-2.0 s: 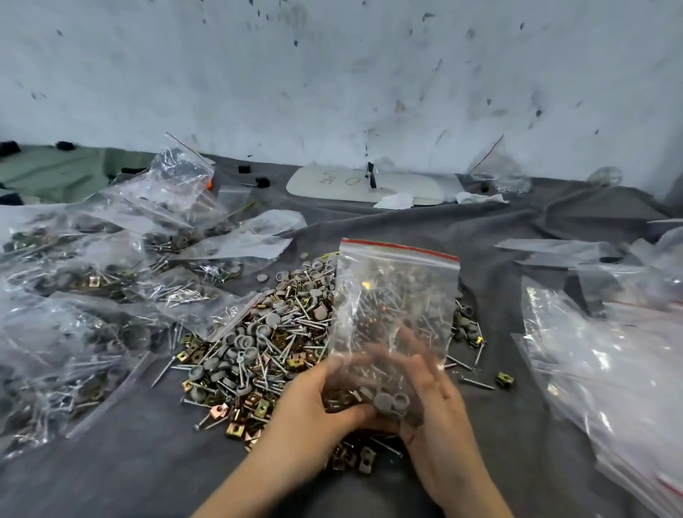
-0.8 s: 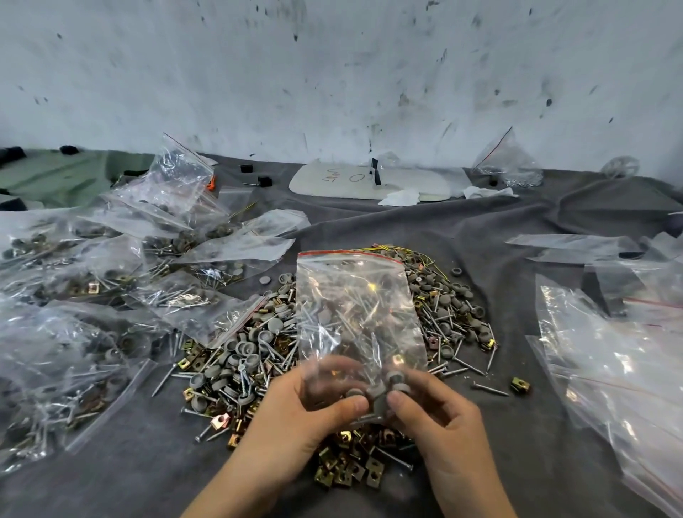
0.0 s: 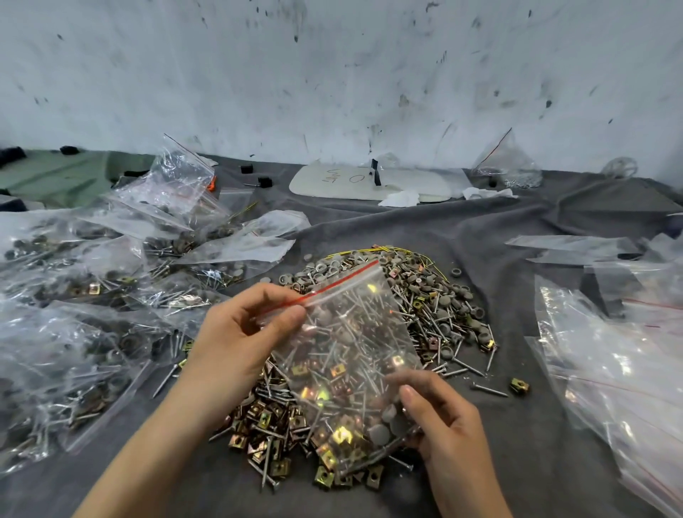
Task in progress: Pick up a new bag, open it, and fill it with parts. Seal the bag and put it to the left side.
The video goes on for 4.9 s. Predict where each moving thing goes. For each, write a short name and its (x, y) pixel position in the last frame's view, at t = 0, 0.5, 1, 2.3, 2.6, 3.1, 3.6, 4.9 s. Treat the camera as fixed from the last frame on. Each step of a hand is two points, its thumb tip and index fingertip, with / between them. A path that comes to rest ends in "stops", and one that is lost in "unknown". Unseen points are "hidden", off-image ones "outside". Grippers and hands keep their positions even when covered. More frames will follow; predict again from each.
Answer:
clear zip bag with red seal: (347, 365) (343, 381) (344, 377) (383, 401) (385, 402) (399, 414) (394, 419) (394, 418)
left hand: (302, 315)/(311, 306) (327, 325)/(312, 339) (319, 324)/(315, 319) (346, 356)/(319, 244) (366, 367)/(334, 238) (398, 385)/(398, 344) (406, 376)/(400, 361) (405, 368)/(396, 375)
right hand: (400, 393)/(383, 384) (440, 351)/(432, 342) (456, 359)/(451, 345) (459, 352)/(455, 342) (453, 360)/(447, 351) (402, 376)/(410, 375) (402, 379)/(406, 374) (403, 390)/(410, 359)

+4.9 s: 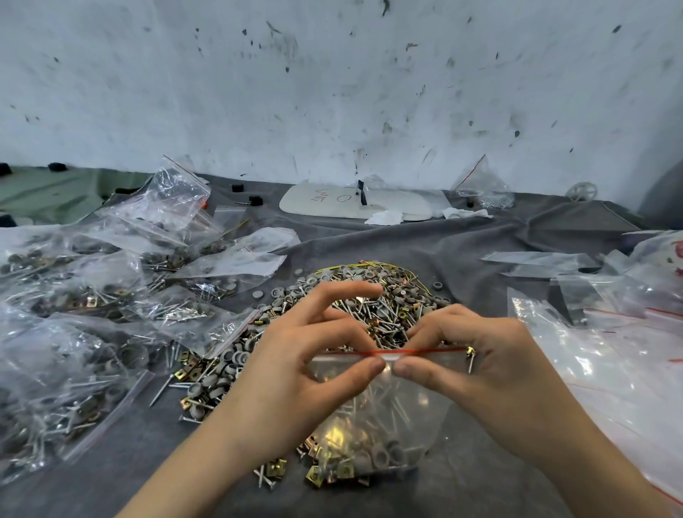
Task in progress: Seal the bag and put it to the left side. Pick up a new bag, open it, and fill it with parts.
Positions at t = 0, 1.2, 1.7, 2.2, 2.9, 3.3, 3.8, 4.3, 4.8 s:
clear zip bag with red seal: (382, 413) (376, 401) (390, 383) (199, 305) stops
clear zip bag with thin red line: hidden hidden hidden (552, 352) (369, 347) (347, 389) (341, 335) (332, 323) (325, 319)
clear zip bag with thin red line: hidden hidden hidden hidden (430, 319) (425, 334) (527, 351) (523, 365) (523, 365)
left hand: (391, 360)/(384, 368) (359, 366)/(336, 370) (336, 325)/(350, 340) (148, 200)/(97, 140) (353, 349)/(323, 278) (315, 326)/(322, 297) (298, 332)/(308, 309) (320, 327)/(307, 294) (346, 352)/(343, 341)
right hand: (389, 378)/(395, 353) (433, 357)/(422, 365) (465, 299)/(431, 305) (554, 369)/(545, 367) (398, 313)/(371, 303) (399, 322)/(385, 303) (421, 314)/(440, 292) (364, 337)/(371, 333) (350, 349)/(362, 355)

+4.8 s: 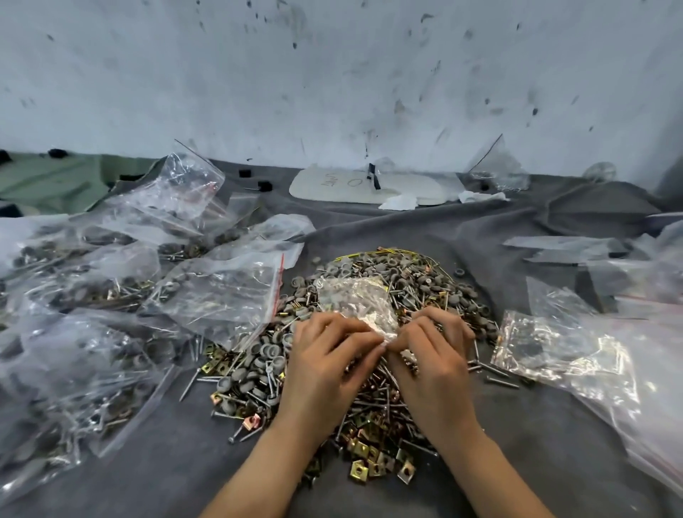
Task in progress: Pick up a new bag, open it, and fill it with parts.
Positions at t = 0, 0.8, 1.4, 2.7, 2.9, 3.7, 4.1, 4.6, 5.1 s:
clear zip bag with thin red line: (357, 310) (381, 312) (385, 326) (398, 317) (395, 308) (350, 397) (385, 406) (381, 409) (390, 383)
left hand: (382, 344)/(377, 332) (364, 341)/(378, 331) (397, 363)/(399, 326) (386, 357)/(384, 313) (373, 354)/(388, 347) (290, 324)/(311, 338) (357, 355)/(369, 362) (366, 362)/(378, 366) (352, 339)/(365, 341)
right hand: (386, 340)/(397, 347) (377, 353)/(383, 365) (401, 334)/(389, 332) (383, 337)/(390, 349) (410, 323)/(415, 334) (422, 335)/(409, 323) (422, 336)/(412, 325) (434, 320)/(434, 311) (445, 323)/(440, 301)

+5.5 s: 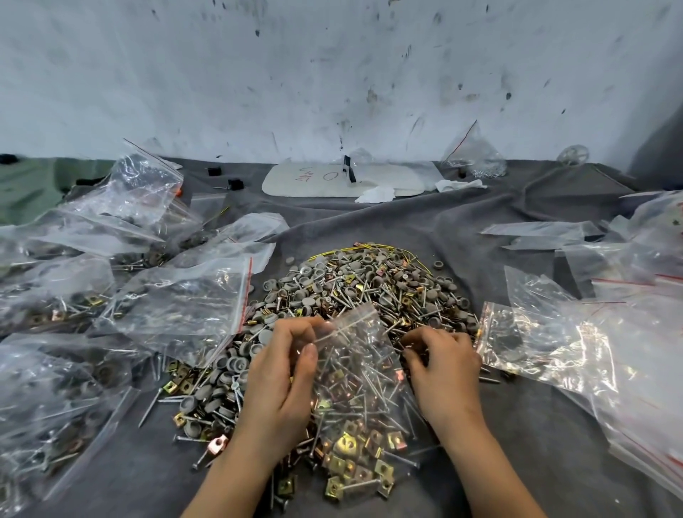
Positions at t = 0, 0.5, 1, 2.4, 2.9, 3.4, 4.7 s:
clear zip bag with thin red line: (361, 397) (368, 435) (360, 392) (353, 395) (345, 384) (351, 379) (357, 371)
left hand: (317, 343)/(328, 340) (349, 369)/(359, 365) (309, 340)/(323, 333) (308, 340)/(315, 337) (292, 334)/(302, 328) (305, 336)/(313, 329) (307, 338)/(320, 337)
right hand: (405, 339)/(400, 328) (379, 340)/(361, 328) (395, 340)/(386, 334) (370, 290)/(364, 267) (403, 392)/(408, 383) (398, 262)/(398, 255) (358, 251)/(348, 254)

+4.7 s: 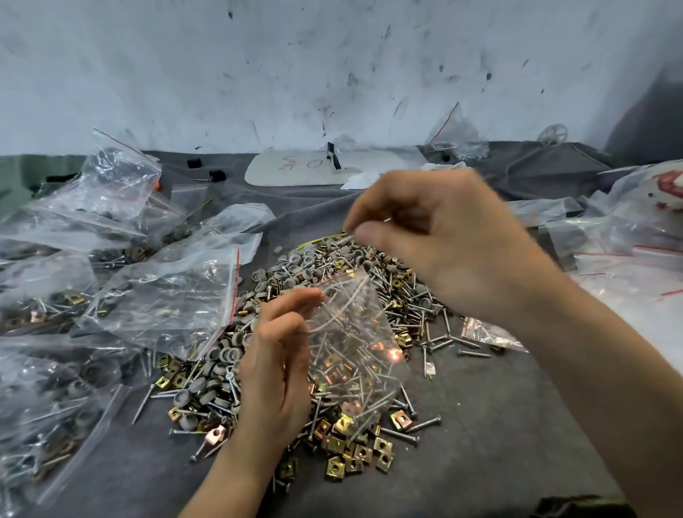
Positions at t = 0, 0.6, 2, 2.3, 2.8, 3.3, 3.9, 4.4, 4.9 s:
clear zip bag with thin red line: (352, 350) (335, 339) (343, 353) (341, 353) (340, 350) (348, 363) (348, 356) stops
square brass clip nut: hidden hidden hidden hidden hidden (318, 283) (332, 283) hidden hidden
left hand: (300, 322)/(313, 320) (281, 317)/(290, 312) (296, 322)/(306, 316) (295, 321)/(302, 314) (293, 321)/(301, 316) (302, 327)/(310, 316) (302, 326)/(312, 319) stops
right hand: (348, 230)/(339, 232) (368, 311)/(358, 302) (351, 230)/(341, 206) (358, 237)/(346, 217) (401, 355)/(400, 347) (318, 282)/(308, 272) (335, 279)/(331, 263) (398, 352)/(384, 344) (400, 307)/(400, 300)

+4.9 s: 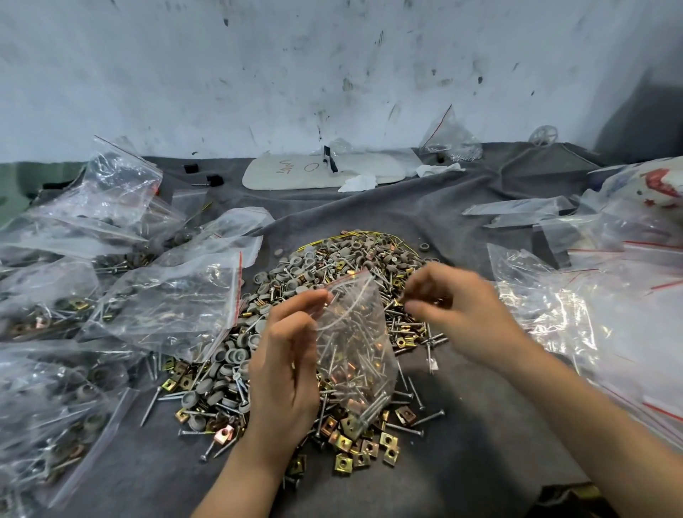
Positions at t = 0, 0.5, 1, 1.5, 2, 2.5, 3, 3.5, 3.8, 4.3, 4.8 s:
clear zip bag with thin red line: (354, 348) (355, 350) (354, 345) (352, 346) (356, 346) (359, 348) (359, 379) (356, 369) (354, 370) (348, 357) (348, 353)
square brass clip nut: hidden hidden hidden hidden (326, 262) (335, 275) (310, 308) (291, 323) hidden hidden hidden
left hand: (310, 322)/(322, 316) (309, 324)/(323, 318) (309, 324)/(321, 320) (303, 321)/(312, 310) (304, 320)/(312, 312) (309, 325)/(318, 314) (315, 323)/(326, 316) (303, 321)/(319, 320) (296, 321)/(312, 337) (285, 332)/(298, 335) (286, 323)/(299, 324)
right hand: (402, 305)/(402, 298) (348, 280)/(347, 269) (408, 323)/(398, 318) (410, 322)/(404, 323) (327, 248)/(317, 249) (336, 260)/(324, 269) (308, 294)/(298, 294) (335, 274)/(328, 275) (322, 288)/(318, 285) (347, 277)/(323, 264) (397, 334)/(405, 330)

